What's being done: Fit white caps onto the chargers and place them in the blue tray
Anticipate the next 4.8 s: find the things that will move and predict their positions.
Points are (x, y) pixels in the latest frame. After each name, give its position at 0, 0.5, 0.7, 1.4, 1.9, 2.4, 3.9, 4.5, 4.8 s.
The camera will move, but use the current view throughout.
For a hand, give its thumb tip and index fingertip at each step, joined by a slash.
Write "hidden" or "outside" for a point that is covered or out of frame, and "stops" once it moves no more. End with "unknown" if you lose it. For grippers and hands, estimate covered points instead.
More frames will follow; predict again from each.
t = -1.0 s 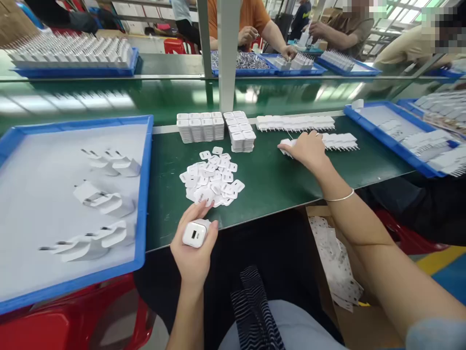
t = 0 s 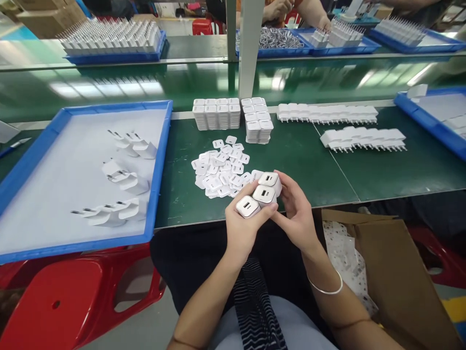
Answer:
white charger: (247, 206) (244, 204) (241, 211) (239, 226) (244, 229) (244, 230) (228, 241) (232, 249) (228, 246)
white charger: (264, 194) (259, 192) (259, 201) (254, 211) (258, 216) (257, 216) (249, 227) (254, 236) (251, 233)
white charger: (269, 181) (279, 181) (293, 175) (290, 177) (290, 177) (290, 177) (223, 207) (232, 213) (228, 211)
white cap: (257, 176) (257, 176) (257, 176) (263, 214) (258, 215) (256, 214) (244, 228) (247, 239) (241, 234)
left hand: (276, 203)/(261, 181) (272, 202)/(258, 179) (270, 213)/(262, 187) (257, 223)/(259, 198) (258, 223)/(262, 201) (258, 222)/(262, 202) (252, 237)/(248, 215) (253, 249)/(254, 227) (248, 242)/(248, 221)
right hand: (262, 208)/(274, 174) (279, 191)/(285, 174) (291, 180)/(295, 166) (264, 216)/(265, 203) (257, 221)/(259, 205) (254, 217)/(265, 202) (253, 182)/(255, 174) (242, 183)/(236, 177) (244, 182)/(250, 182)

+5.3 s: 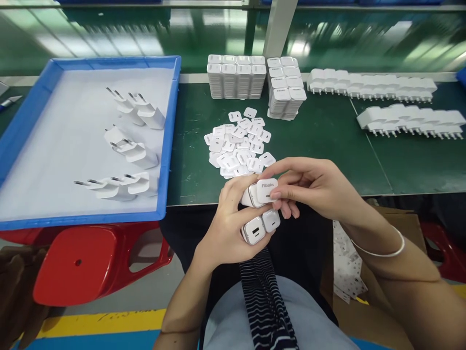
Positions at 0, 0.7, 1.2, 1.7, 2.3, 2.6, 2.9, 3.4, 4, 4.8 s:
white charger: (253, 230) (257, 231) (258, 233) (259, 235) (238, 229) (236, 228) (237, 226) (246, 224) (254, 219) (256, 220)
white charger: (271, 221) (272, 222) (274, 224) (276, 226) (260, 221) (257, 221) (257, 217) (260, 201) (261, 193) (264, 197)
white charger: (255, 195) (259, 196) (261, 198) (263, 200) (244, 194) (241, 193) (239, 189) (227, 189) (232, 187) (240, 188)
white cap: (271, 221) (273, 222) (274, 223) (277, 225) (260, 221) (257, 220) (257, 217) (259, 200) (261, 194) (265, 198)
white cap: (267, 190) (264, 195) (266, 197) (268, 198) (245, 192) (241, 193) (240, 189) (225, 188) (230, 189) (240, 190)
white cap: (267, 159) (267, 159) (267, 159) (267, 159) (267, 159) (265, 157) (264, 155) (270, 217) (256, 221) (257, 221)
left hand: (271, 226)/(279, 209) (272, 226)/(279, 211) (274, 227)/(280, 213) (277, 231)/(284, 214) (263, 230)/(270, 207) (262, 230)/(267, 208) (264, 225)/(265, 202) (279, 216)/(258, 185) (276, 220)/(261, 179) (282, 216)/(271, 185)
right hand: (267, 192)/(258, 184) (264, 198)/(259, 190) (264, 206)/(276, 181) (264, 205)/(277, 179) (261, 165)/(260, 157) (261, 164)/(259, 156) (263, 163)/(267, 155) (265, 228)/(274, 207) (253, 232)/(263, 217) (249, 233)/(279, 209)

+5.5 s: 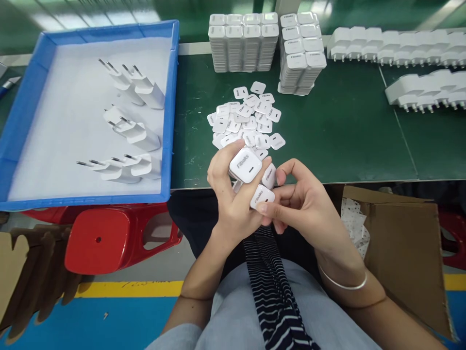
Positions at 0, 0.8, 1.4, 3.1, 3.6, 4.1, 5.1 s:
white charger: (261, 198) (246, 189) (252, 188) (23, 162) stops
white charger: (268, 177) (264, 173) (267, 171) (54, 161) stops
white charger: (245, 166) (235, 152) (239, 151) (61, 131) stops
white cap: (245, 165) (235, 151) (239, 150) hidden hidden hidden hidden
white cap: (262, 198) (246, 189) (252, 188) hidden hidden hidden hidden
pair of white chargers: (403, 90) (403, 90) (403, 90) (398, 83) (277, 165) (231, 174) (233, 178)
right hand: (251, 207)/(282, 186) (260, 193)/(281, 189) (251, 192)/(284, 184) (366, 93)/(427, 72) (273, 181)/(319, 139) (247, 195)/(258, 157) (257, 142)/(257, 140)

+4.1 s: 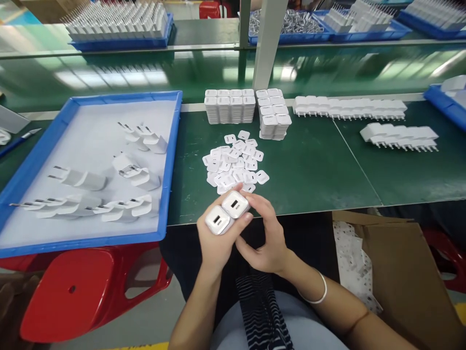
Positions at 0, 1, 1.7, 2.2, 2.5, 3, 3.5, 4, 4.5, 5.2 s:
pair of white chargers: (226, 212) (225, 217) (220, 216) (232, 216) (225, 211) (241, 220) (243, 224) (246, 231) (237, 228) (240, 228)
white cap: hidden hidden (231, 162) (239, 185) (253, 179) (256, 209) (252, 212) (254, 217) (250, 217) (253, 220)
left hand: (252, 214)/(235, 186) (250, 223)/(244, 204) (246, 220)/(238, 199) (260, 224)/(250, 197) (254, 215)/(243, 191) (254, 216)/(250, 196) (252, 218)/(252, 201) (254, 222)/(254, 204) (264, 232)/(254, 206) (265, 236)/(260, 215)
right hand: (242, 229)/(247, 199) (248, 179)/(248, 178) (235, 178)/(240, 172) (240, 190)/(247, 185) (258, 182)/(258, 184) (254, 215)/(253, 198) (251, 219)/(248, 202) (251, 227)/(260, 205) (254, 213)/(258, 202) (251, 201)/(250, 197)

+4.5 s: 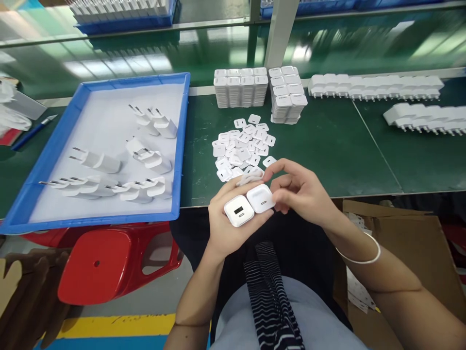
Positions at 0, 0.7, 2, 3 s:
pair of white chargers: (250, 204) (253, 206) (256, 209) (261, 207)
white cap: (252, 175) (257, 181) (257, 217) (260, 214)
left hand: (274, 213)/(265, 186) (275, 217)/(271, 196) (268, 207)/(269, 187) (270, 206)/(275, 187)
right hand: (266, 192)/(269, 183) (262, 183)/(260, 180) (257, 225)/(259, 206) (260, 220)/(272, 195)

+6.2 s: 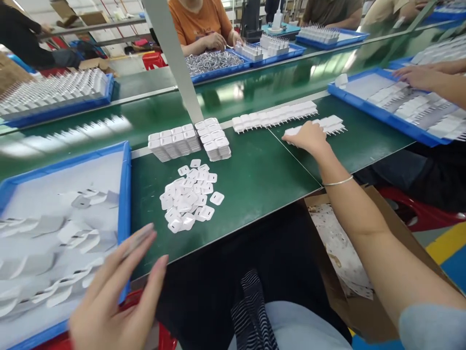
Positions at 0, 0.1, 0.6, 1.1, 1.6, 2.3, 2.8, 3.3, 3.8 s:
pair of white chargers: (293, 133) (286, 142) (221, 228) (222, 259) (211, 256) (219, 265) (220, 267) (217, 264) (214, 264)
white cap: (138, 240) (176, 231) (198, 230) (218, 230) (236, 231) (228, 255) (227, 254) stops
white cap: hidden hidden hidden hidden (209, 232) (214, 240) (215, 239) (213, 237) (211, 239)
left hand: (176, 264)/(167, 236) (195, 256)/(189, 231) (240, 228)/(227, 208) (237, 260)/(234, 236) (231, 258)/(223, 235) (229, 261)/(227, 238) (229, 262)/(228, 239) (232, 260)/(228, 238) (235, 262)/(226, 239)
right hand: (276, 137)/(295, 129) (273, 147)/(288, 139) (225, 243)/(226, 213) (221, 229)/(220, 225) (235, 231)/(227, 225) (226, 257)/(226, 246) (222, 257)/(230, 240) (221, 254)/(235, 236) (222, 265)/(227, 242)

